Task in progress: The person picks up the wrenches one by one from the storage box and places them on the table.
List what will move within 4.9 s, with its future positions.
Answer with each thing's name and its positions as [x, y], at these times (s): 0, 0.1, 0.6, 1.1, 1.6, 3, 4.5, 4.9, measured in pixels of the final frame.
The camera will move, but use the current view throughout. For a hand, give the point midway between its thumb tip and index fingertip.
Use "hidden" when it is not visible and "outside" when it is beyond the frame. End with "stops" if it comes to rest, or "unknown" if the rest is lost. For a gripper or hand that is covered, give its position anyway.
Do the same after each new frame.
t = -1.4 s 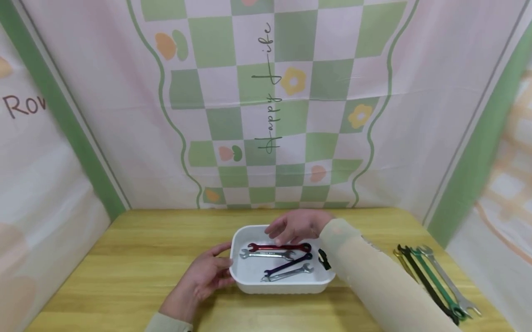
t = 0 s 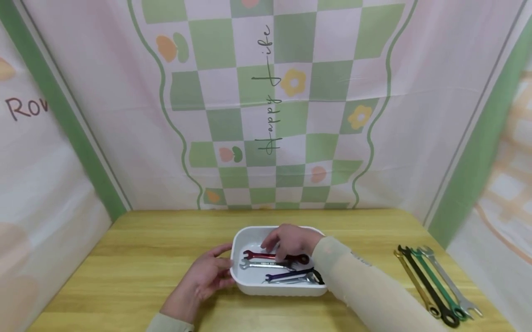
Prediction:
red combination wrench: [277, 256] [276, 257] [275, 259] [276, 259] [276, 251] [301, 230] [388, 249] [395, 273]
right hand: [281, 256] [280, 257] [281, 258] [283, 260] [280, 252] [304, 221] [390, 238] [398, 259]

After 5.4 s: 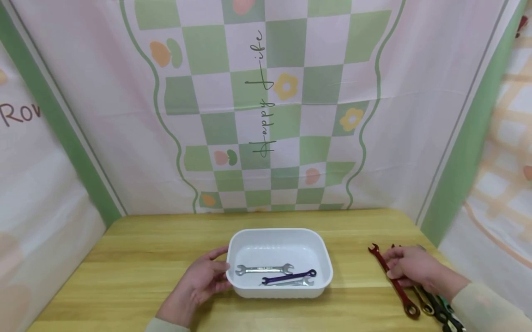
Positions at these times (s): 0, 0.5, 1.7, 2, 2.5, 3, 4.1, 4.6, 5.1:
red combination wrench: [394, 280] [396, 280] [406, 283] [384, 265] stops
larger silver open-end wrench: [264, 269] [264, 269] [264, 269] [264, 269] [264, 269] [264, 269] [264, 269] [263, 266] [262, 255]
purple combination wrench: [289, 277] [289, 277] [289, 277] [289, 277] [289, 277] [289, 277] [285, 279] [285, 267] [283, 257]
smaller silver open-end wrench: [288, 283] [288, 283] [288, 283] [288, 283] [288, 283] [288, 283] hidden [280, 274] [280, 263]
right hand: [395, 265] [399, 271] [407, 272] [400, 261] [378, 235] [344, 220] [282, 262] [279, 254] [277, 246]

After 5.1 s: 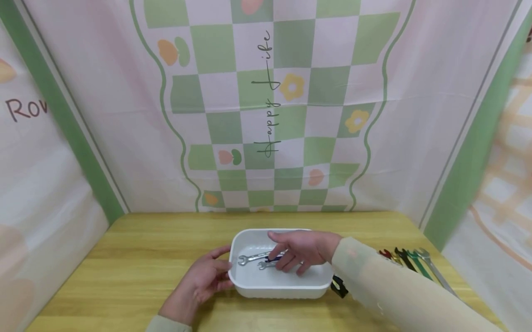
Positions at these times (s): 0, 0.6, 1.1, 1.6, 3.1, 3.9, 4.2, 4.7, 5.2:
larger silver open-end wrench: [264, 255] [265, 256] [265, 256] [265, 258] [272, 261] [276, 249] [279, 246] [297, 231] [327, 226]
purple combination wrench: [288, 257] [296, 265] stops
right hand: [281, 247] [282, 242] [271, 250] [275, 257] [279, 262] [280, 246] [281, 240] [301, 222] [333, 218]

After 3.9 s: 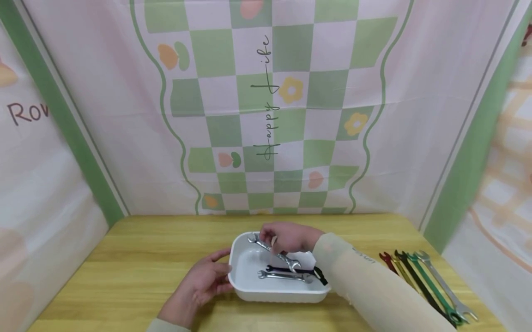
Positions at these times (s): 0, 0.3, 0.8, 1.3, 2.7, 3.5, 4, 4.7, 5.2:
larger silver open-end wrench: [275, 252] [279, 249] [297, 233] [328, 229] [389, 284] [396, 288] [400, 285] [398, 272] [398, 272]
right hand: [280, 249] [281, 243] [300, 224] [332, 220] [388, 269] [391, 276] [394, 277] [390, 258] [368, 225]

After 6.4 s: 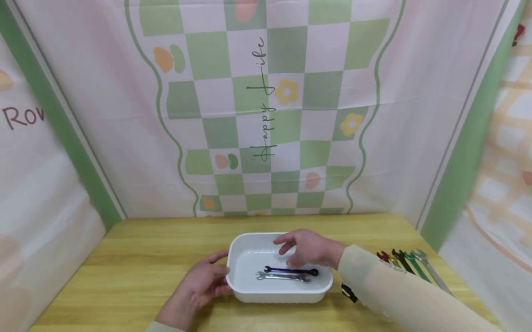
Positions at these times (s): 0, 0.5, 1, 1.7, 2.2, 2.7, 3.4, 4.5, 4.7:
purple combination wrench: [291, 270] [292, 271] [291, 269] [291, 266] [288, 254] [300, 234] [355, 240] [375, 280] [375, 281]
right hand: [292, 254] [293, 262] [295, 262] [293, 262] [289, 249] [303, 225] [357, 226] [380, 268] [381, 269]

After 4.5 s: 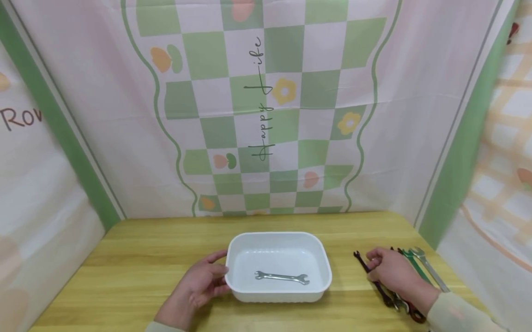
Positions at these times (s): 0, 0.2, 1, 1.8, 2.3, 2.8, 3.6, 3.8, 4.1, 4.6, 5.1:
right hand: [378, 266] [380, 267] [386, 273] [380, 254] [341, 233] [294, 246] [281, 252] [279, 247] [285, 243] [278, 253] [277, 265]

